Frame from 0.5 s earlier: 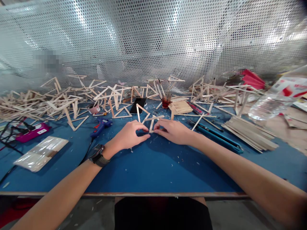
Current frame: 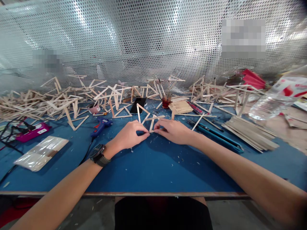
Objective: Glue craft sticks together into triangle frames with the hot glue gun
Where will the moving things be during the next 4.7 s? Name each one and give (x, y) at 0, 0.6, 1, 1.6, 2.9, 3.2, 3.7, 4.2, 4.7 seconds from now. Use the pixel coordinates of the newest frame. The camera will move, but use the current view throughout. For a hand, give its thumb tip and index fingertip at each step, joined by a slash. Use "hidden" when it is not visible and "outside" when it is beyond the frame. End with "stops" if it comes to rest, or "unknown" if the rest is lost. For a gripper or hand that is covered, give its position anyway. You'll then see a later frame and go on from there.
small craft stick triangle: (154, 125) (155, 125) (155, 125) (155, 124) (157, 125) (158, 126) (158, 128) stops
left hand: (149, 134)/(150, 136) (149, 138)/(149, 138) (147, 131)/(144, 136) (148, 132)/(148, 130) (138, 115)/(137, 118) (136, 113)/(138, 115) (147, 130)/(153, 133) (141, 121)/(142, 118) (147, 122)/(145, 125)
right hand: (156, 130)/(157, 132) (157, 129)/(158, 130) (157, 130)/(158, 130) (157, 129)/(158, 130) (159, 130)/(159, 131) (159, 131)/(159, 131) (159, 134)/(158, 134) (162, 126)/(159, 126) (161, 129)/(160, 130)

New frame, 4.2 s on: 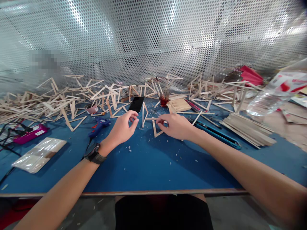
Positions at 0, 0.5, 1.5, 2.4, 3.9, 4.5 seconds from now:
zigzag craft stick frame: (152, 119) (152, 117) (154, 110) (150, 118) (150, 121) (150, 121)
left hand: (139, 120)/(140, 117) (145, 121)/(144, 123) (142, 114)/(142, 120) (139, 118)/(137, 117) (153, 133)/(152, 137) (152, 131)/(152, 135)
right hand: (160, 124)/(158, 125) (160, 128)/(158, 129) (149, 128)/(148, 127) (151, 128)/(153, 132) (160, 134)/(162, 138) (160, 128)/(162, 134)

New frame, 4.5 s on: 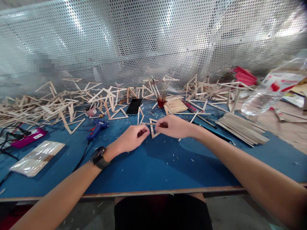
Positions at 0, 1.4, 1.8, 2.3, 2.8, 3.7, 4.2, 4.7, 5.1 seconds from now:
right hand: (157, 129)/(159, 135) (154, 134)/(158, 138) (154, 135)/(160, 139) (155, 137)/(159, 140) stops

